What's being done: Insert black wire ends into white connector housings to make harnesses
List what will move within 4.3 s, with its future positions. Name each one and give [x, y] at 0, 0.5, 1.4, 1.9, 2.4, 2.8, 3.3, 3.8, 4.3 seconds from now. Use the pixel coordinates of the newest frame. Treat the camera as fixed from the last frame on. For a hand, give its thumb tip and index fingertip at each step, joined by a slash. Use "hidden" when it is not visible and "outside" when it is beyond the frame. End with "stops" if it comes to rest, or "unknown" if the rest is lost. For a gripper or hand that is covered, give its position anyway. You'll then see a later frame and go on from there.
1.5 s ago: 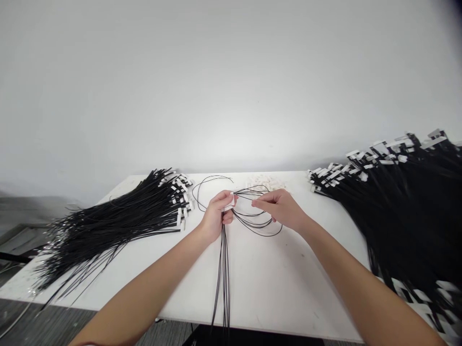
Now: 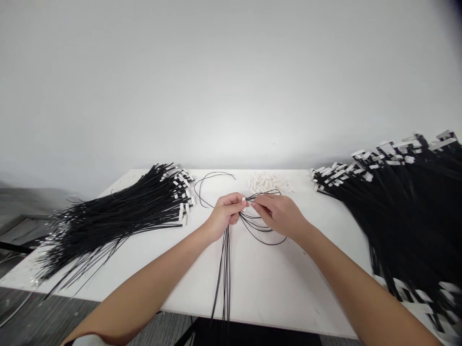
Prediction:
black wire harness with white connectors: [240, 213] [241, 216] [237, 204] [243, 205] [236, 215] [235, 214] [234, 213] [226, 203] [229, 207]
left hand: [247, 202]/[244, 207] [249, 204]/[246, 211] [232, 187]/[232, 195] [240, 193]/[244, 198] [240, 194]/[237, 205] [234, 191]/[237, 198] [233, 190]/[235, 197] [225, 184]/[224, 192] [231, 187]/[231, 194]
right hand: [257, 205]/[262, 211] [257, 205]/[263, 213] [258, 199]/[262, 183] [254, 193]/[254, 204] [236, 219]/[241, 211] [234, 227]/[241, 234] [235, 221]/[234, 226] [284, 182]/[267, 194] [318, 159]/[306, 158]

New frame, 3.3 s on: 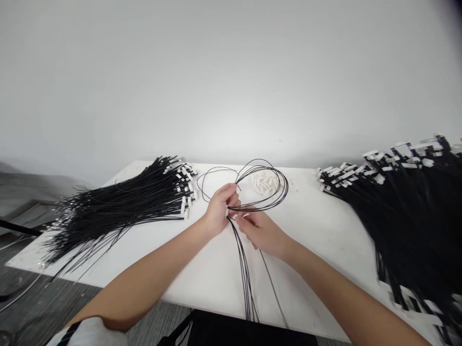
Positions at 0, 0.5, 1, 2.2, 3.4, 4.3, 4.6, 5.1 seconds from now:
black wire harness with white connectors: [236, 209] [229, 198] [232, 202] [238, 211] [238, 212] [236, 208] stops
left hand: [237, 185]/[238, 192] [228, 179]/[227, 188] [235, 182]/[234, 189] [244, 189]/[246, 195] [244, 189]/[246, 196] [240, 185]/[244, 192] stops
right hand: [237, 217]/[235, 222] [292, 179]/[273, 191] [329, 157]/[315, 155] [266, 195]/[263, 194] [261, 202]/[257, 203] [245, 220]/[240, 224] [244, 232]/[239, 237] [244, 228]/[241, 235]

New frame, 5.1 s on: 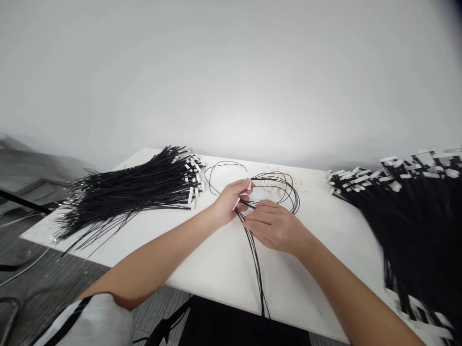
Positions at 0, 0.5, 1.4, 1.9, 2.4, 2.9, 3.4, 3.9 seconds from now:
right hand: [253, 222]/[249, 228] [257, 217]/[253, 224] [343, 157]/[324, 160] [275, 192]/[272, 197] [275, 191]/[275, 197] [279, 196]/[273, 199] stops

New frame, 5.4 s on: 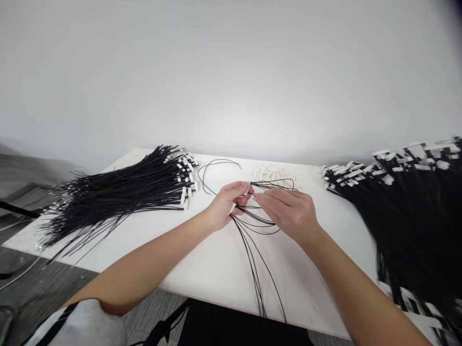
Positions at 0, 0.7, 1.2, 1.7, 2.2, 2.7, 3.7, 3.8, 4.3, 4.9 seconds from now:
black wire harness with white connectors: [240, 207] [242, 210] [241, 208] [235, 197] [235, 198] [236, 201] stops
left hand: [249, 183]/[251, 193] [252, 188]/[252, 199] [249, 183]/[253, 193] [236, 173]/[237, 182] [236, 173]/[239, 182] [238, 176]/[241, 185] [240, 176]/[242, 184] [239, 175]/[241, 183] [238, 175]/[241, 183] [241, 176]/[246, 185]
right hand: [266, 199]/[261, 201] [262, 200]/[262, 202] [262, 196]/[264, 190] [253, 213]/[255, 222] [248, 214]/[242, 217] [247, 217]/[244, 221] [251, 212]/[247, 209] [261, 198]/[260, 196] [358, 150]/[339, 151] [265, 195]/[262, 194]

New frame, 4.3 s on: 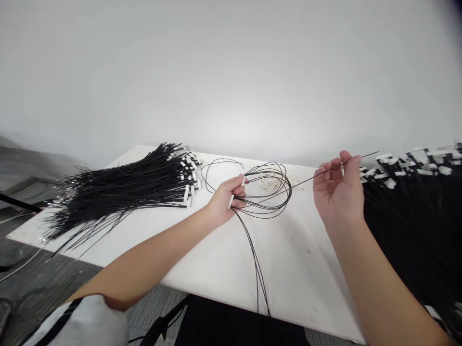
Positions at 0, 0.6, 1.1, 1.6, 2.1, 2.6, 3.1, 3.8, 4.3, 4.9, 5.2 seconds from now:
black wire harness with white connectors: [240, 198] [242, 200] [242, 201] [244, 203] [244, 206] [245, 206] [242, 202] stops
left hand: [243, 174]/[245, 182] [245, 175]/[249, 184] [246, 176]/[250, 185] [250, 180]/[253, 190] [252, 182]/[253, 192] [251, 182]/[254, 193] [244, 176]/[249, 185] stops
right hand: [363, 153]/[343, 153] [269, 194]/[266, 193] [269, 195]/[264, 195] [271, 196]/[266, 198] [270, 200]/[267, 205] [270, 200]/[266, 206] [259, 204]/[254, 207] [251, 217]/[249, 221] [303, 168]/[302, 170] [306, 167]/[300, 168] [264, 197]/[264, 205]

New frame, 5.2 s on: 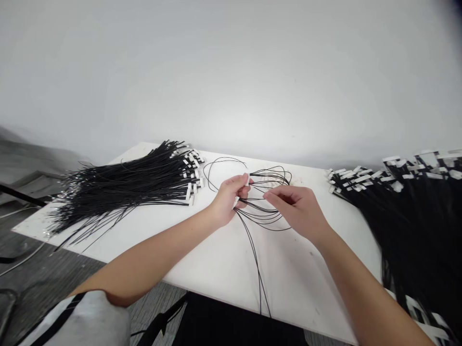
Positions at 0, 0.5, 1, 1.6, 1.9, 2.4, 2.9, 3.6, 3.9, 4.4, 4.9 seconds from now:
left hand: [248, 175]/[252, 184] [251, 177]/[255, 187] [255, 178]/[256, 189] [255, 179]/[256, 189] [246, 172]/[248, 178] [245, 172]/[245, 178] [245, 172]/[247, 179] [244, 171]/[245, 178] [245, 172]/[246, 179] [247, 174]/[251, 181] [247, 173]/[250, 181]
right hand: [268, 197]/[268, 205] [268, 197]/[267, 205] [268, 197]/[266, 203] [267, 197]/[262, 202] [267, 199]/[263, 194] [254, 216]/[254, 222] [247, 226]/[250, 223] [256, 213]/[254, 217] [259, 208]/[254, 212] [256, 212]/[250, 211] [367, 157]/[343, 160]

